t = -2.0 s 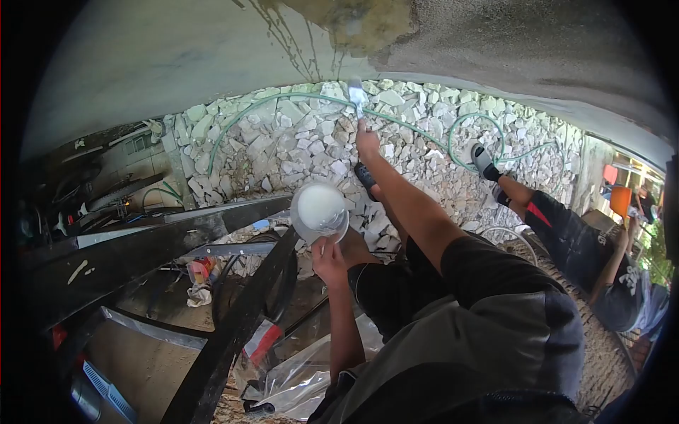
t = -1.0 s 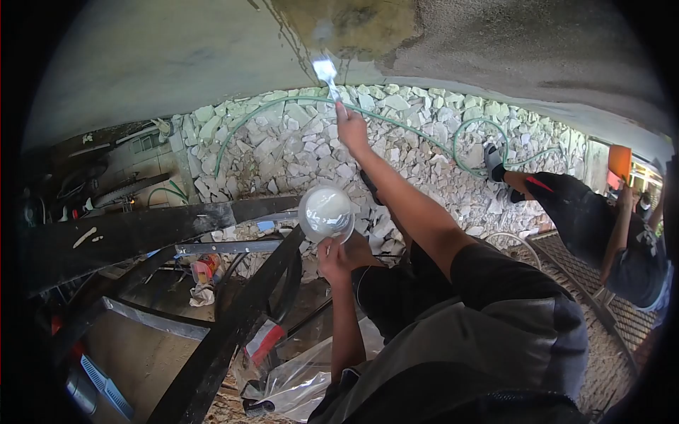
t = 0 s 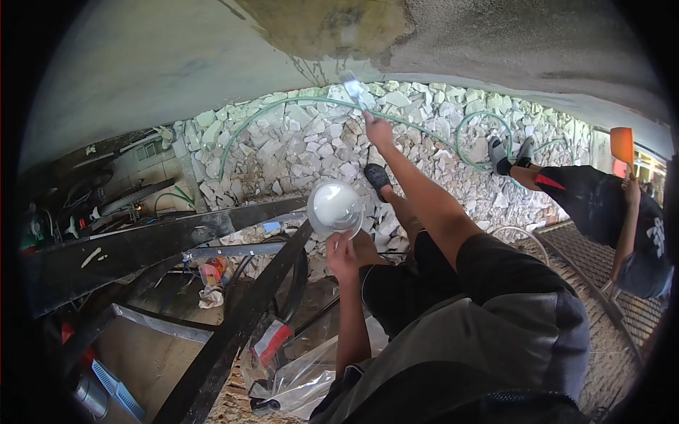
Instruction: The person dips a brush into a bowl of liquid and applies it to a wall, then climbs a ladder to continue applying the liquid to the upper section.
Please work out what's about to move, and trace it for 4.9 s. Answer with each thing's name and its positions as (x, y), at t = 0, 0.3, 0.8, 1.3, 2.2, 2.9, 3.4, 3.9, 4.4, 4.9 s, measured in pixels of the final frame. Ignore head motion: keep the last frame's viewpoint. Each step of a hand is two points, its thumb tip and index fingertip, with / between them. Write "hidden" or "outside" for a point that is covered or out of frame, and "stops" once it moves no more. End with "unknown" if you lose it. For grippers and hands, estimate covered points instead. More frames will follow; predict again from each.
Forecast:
clear plastic bowl: (335, 210) (337, 208) (336, 202) (331, 197) (317, 195) (289, 201) (305, 238) (297, 245) stops
white-stained paintbrush: (359, 95) (305, 70) (385, 108) (351, 115) (382, 218) (348, 145) hidden (256, 23) outside hidden
left hand: (349, 240)/(349, 232) (348, 240)/(349, 230) (347, 236)/(348, 228) (341, 232)/(342, 223) (334, 239)/(338, 233) (318, 242)/(317, 237) (331, 269)/(331, 265) (325, 274)/(323, 271) (328, 269)/(326, 265) (333, 272)/(330, 268)
right hand: (364, 111)/(371, 125) (341, 117)/(349, 138) (387, 120)/(395, 128) (390, 140)/(393, 154) (441, 233)/(445, 203) (518, 197)/(482, 223) outside/(287, 15) (281, 47)/(294, 80) unknown

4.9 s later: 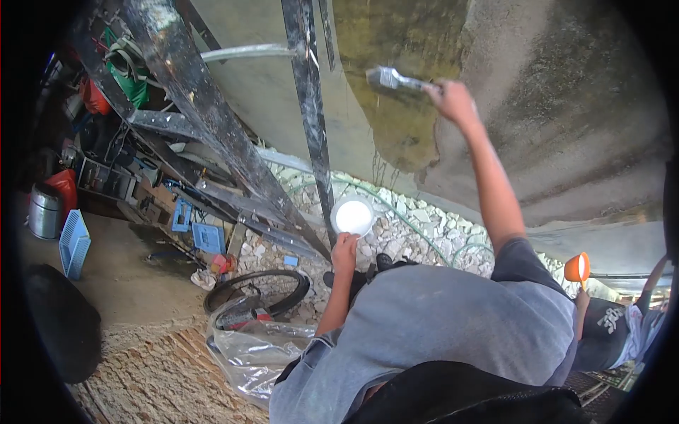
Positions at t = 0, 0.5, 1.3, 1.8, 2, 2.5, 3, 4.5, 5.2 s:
clear plastic bowl: (352, 216) (360, 216) (358, 222) (359, 223) (358, 223) (357, 227) (365, 228) (366, 221) (364, 212)
white-stained paintbrush: (400, 81) hidden hidden hidden outside outside hidden hidden hidden
left hand: (356, 241)/(356, 237) (364, 240)/(364, 237) (363, 247)/(362, 243) (362, 246)/(361, 242) (361, 246)/(361, 243) (360, 249)/(360, 246) (367, 251)/(367, 247) (367, 245)/(367, 241) (356, 237)/(357, 233)

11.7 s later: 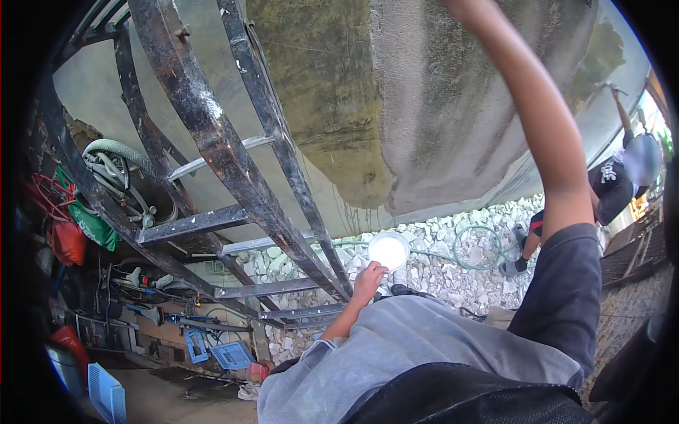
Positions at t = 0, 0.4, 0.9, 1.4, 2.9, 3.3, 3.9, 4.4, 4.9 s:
clear plastic bowl: hidden (386, 253) (380, 252) (376, 255) (369, 238) (363, 233) (364, 235) (363, 242) (367, 240)
white-stained paintbrush: hidden (353, 63) (384, 41) (393, 126) (404, 226) (391, 187) (371, 159) (368, 204) (376, 212)

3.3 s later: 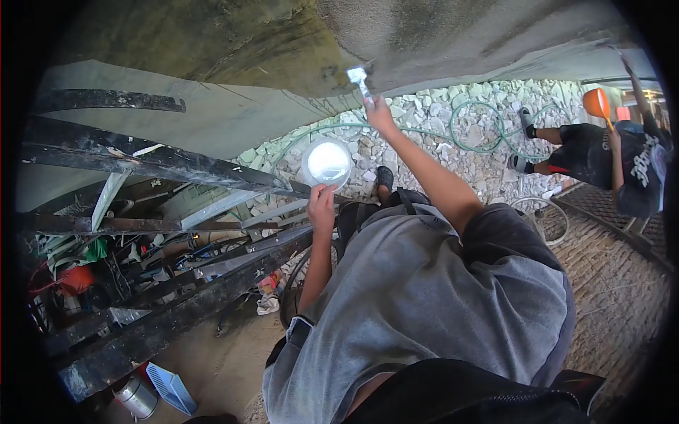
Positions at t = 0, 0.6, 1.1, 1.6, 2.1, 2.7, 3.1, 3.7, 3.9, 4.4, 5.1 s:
clear plastic bowl: (327, 164) (329, 165) (330, 175) (333, 173) (333, 164) (337, 160) (335, 158) (325, 157) (324, 158) (322, 167) (322, 181)
white-stained paintbrush: (362, 84) (318, 66) (331, 113) (344, 124) (369, 143) (364, 161) (362, 154) (362, 142) (359, 112) (339, 108) (324, 105)
left hand: (333, 193)/(333, 187) (334, 194)/(334, 188) (337, 203)/(337, 197) (339, 200)/(340, 195) (338, 190)/(339, 185) (340, 189)/(344, 183) (338, 188)/(341, 182) (330, 187)/(333, 181) (331, 188)/(333, 181) (331, 195)/(333, 189) (331, 209)/(333, 204)
right hand: (366, 101)/(372, 105) (352, 105)/(355, 97) (345, 120)/(354, 120) (351, 124)/(361, 120) (408, 145)/(411, 133) (396, 168)/(399, 156) (393, 165)/(395, 154) (404, 151)/(406, 141) (407, 130)/(404, 130) (264, 53)/(261, 42) (328, 107)/(343, 111)

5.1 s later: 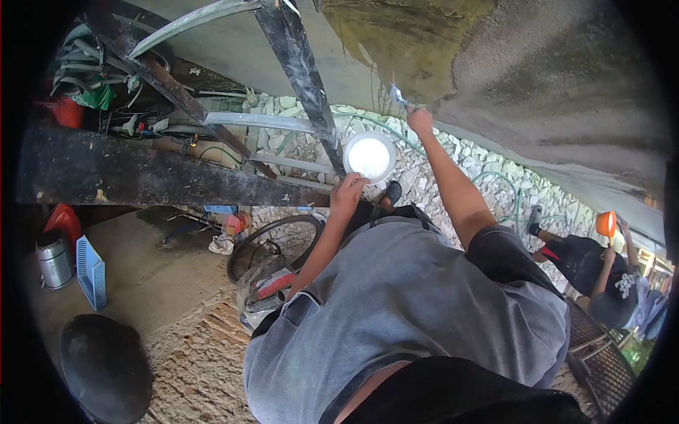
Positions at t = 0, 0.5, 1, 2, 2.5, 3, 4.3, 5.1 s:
clear plastic bowl: (369, 157) (373, 151) (370, 155) (374, 160) (377, 156) (380, 155) hidden (341, 228)
white-stained paintbrush: (401, 99) (373, 12) (410, 96) hidden hidden hidden hidden hidden
right hand: (404, 103)/(412, 113) (403, 33)/(393, 44) (416, 100)/(425, 106) unknown

